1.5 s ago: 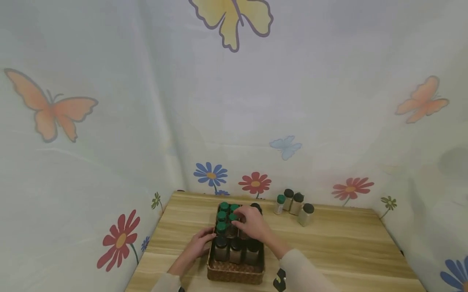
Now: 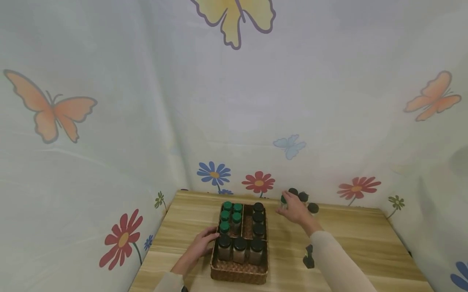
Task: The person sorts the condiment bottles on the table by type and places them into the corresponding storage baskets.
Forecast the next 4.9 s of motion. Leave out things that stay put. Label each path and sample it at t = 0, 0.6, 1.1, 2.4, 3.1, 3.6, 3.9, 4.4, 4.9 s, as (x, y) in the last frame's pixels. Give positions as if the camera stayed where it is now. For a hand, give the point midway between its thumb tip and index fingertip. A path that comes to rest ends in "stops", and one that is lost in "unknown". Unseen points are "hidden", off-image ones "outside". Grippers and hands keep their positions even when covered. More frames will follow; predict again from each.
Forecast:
small green-capped spice bottle: (284, 204) (284, 206) (284, 213) (266, 214) (240, 225) (238, 225) (238, 229) stops
right hand: (274, 199) (276, 200) (277, 206) (259, 206) (236, 216) (232, 218) (232, 224) stops

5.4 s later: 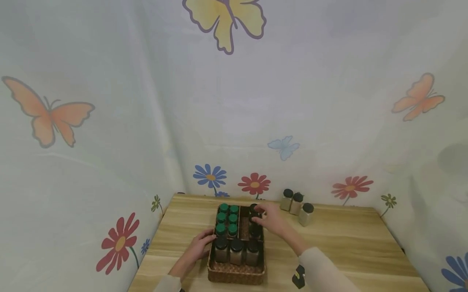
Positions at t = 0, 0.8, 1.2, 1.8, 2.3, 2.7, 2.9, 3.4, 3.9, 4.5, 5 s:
black-lidded jar of pale seasoning: (306, 213) (305, 213) (306, 214) (306, 214) (304, 217) (303, 218) (303, 219) (294, 219) (269, 218) (231, 247) (223, 259)
right hand: (248, 212) (296, 204) (299, 205) (300, 206) (298, 209) (298, 212) (297, 212) (287, 212) (264, 211) (227, 239) (217, 253)

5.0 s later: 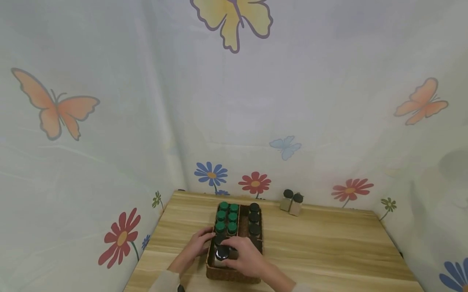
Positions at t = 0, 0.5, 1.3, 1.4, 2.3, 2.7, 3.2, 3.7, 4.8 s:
black-lidded jar of tan seasoning: (296, 204) (296, 204) (296, 204) (296, 204) (296, 204) (296, 204) (295, 203) (295, 204) (292, 213)
right hand: (216, 250) (212, 253) (211, 254) (211, 254) (248, 214) (273, 197) (288, 195) (289, 199) (288, 206)

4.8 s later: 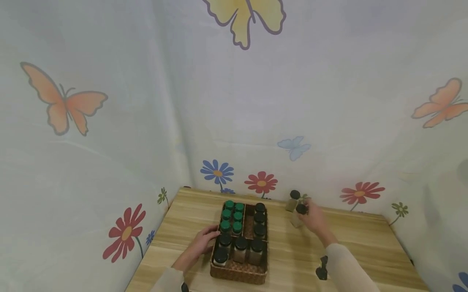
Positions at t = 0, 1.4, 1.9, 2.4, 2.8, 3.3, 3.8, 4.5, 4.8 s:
black-lidded jar of tan seasoning: (299, 215) (278, 229) (254, 249) (242, 256) (239, 259) stops
right hand: (294, 207) (273, 224) (249, 243) (237, 251) (233, 254) stops

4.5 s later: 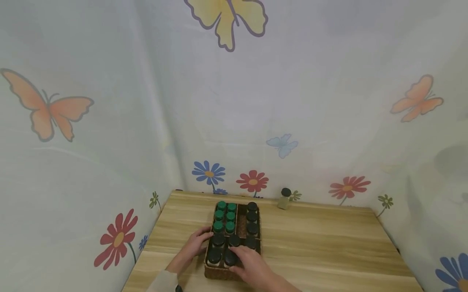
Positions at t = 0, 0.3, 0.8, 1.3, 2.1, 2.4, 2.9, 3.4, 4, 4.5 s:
right hand: (225, 255) (225, 256) (227, 252) (252, 219) (274, 190) (276, 189) (277, 191) (276, 192) stops

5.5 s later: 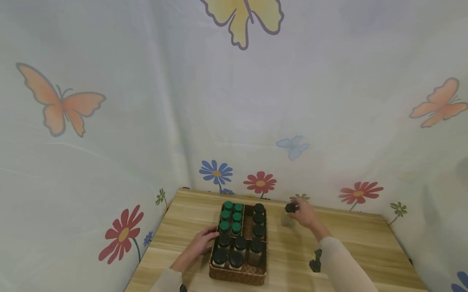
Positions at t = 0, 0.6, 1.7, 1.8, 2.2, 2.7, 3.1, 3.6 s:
black-lidded jar of greenish seasoning: (289, 214) (289, 216) (264, 247) (263, 250) (258, 257) (255, 261) stops
right hand: (283, 204) (284, 208) (258, 239) (256, 242) (251, 251) (248, 256) stops

